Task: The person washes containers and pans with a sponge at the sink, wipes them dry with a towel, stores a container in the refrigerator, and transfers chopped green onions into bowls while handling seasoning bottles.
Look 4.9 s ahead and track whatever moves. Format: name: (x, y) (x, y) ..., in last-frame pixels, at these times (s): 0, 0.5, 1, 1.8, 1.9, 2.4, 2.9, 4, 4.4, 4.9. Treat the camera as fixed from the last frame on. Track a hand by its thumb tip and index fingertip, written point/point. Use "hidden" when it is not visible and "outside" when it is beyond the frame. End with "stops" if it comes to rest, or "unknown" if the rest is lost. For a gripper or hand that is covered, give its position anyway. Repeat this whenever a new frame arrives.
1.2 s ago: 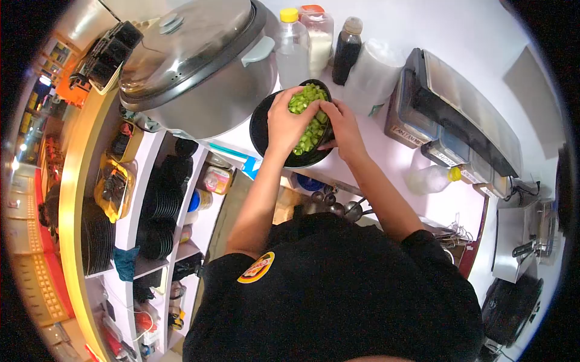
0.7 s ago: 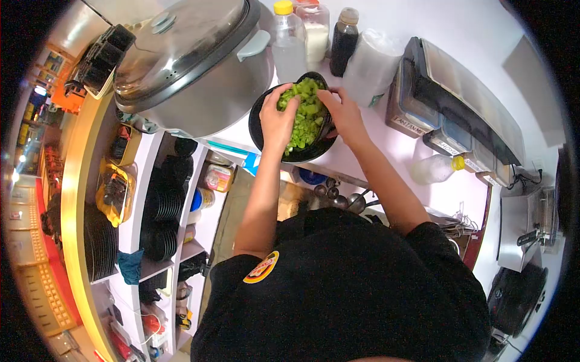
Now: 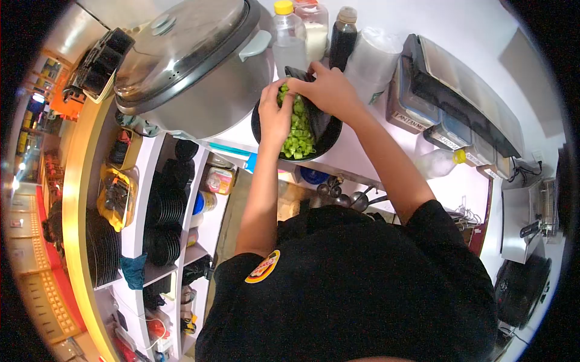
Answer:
black bowl: (314, 106) (324, 93) (320, 87) (328, 76) (332, 77) (392, 132) (389, 185) (386, 247) (391, 326) outside
clear plastic bottle with yellow cap: (439, 163) (439, 163) (439, 163) (439, 163) (439, 163) (439, 163) (439, 163) (443, 164) (464, 226) outside
left hand: (292, 95)/(285, 82) (297, 106)/(296, 95) (321, 111)/(321, 98) (316, 105)/(317, 95) (320, 104)/(320, 95) (348, 94)/(348, 91) (353, 121)/(350, 116) (449, 185)/(455, 153) (476, 237)/(487, 213) outside
right hand: (302, 86)/(298, 82) (314, 84)/(312, 70) (315, 74)/(329, 60) (339, 91)/(343, 55) (344, 89)/(351, 55) (416, 151)/(418, 134) (417, 193)/(408, 180) (399, 273)/(393, 262) (381, 346)/(385, 335) outside

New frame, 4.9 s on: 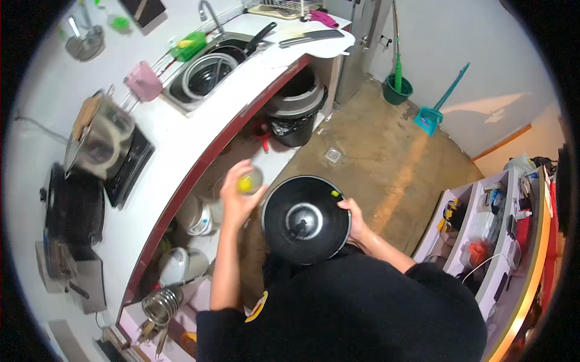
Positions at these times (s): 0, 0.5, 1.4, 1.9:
black bowl: (305, 220) (347, 124) (281, 52) (210, 71)
clear plastic bottle with yellow cap: (247, 181) (307, 85) hidden hidden
left hand: (264, 187)/(252, 168) (304, 89)/(305, 81) (268, 86)/(274, 89) (215, 89)/(217, 92)
right hand: (342, 201)/(325, 207) (375, 125)/(366, 127) (299, 39)/(292, 44) (222, 66)/(222, 69)

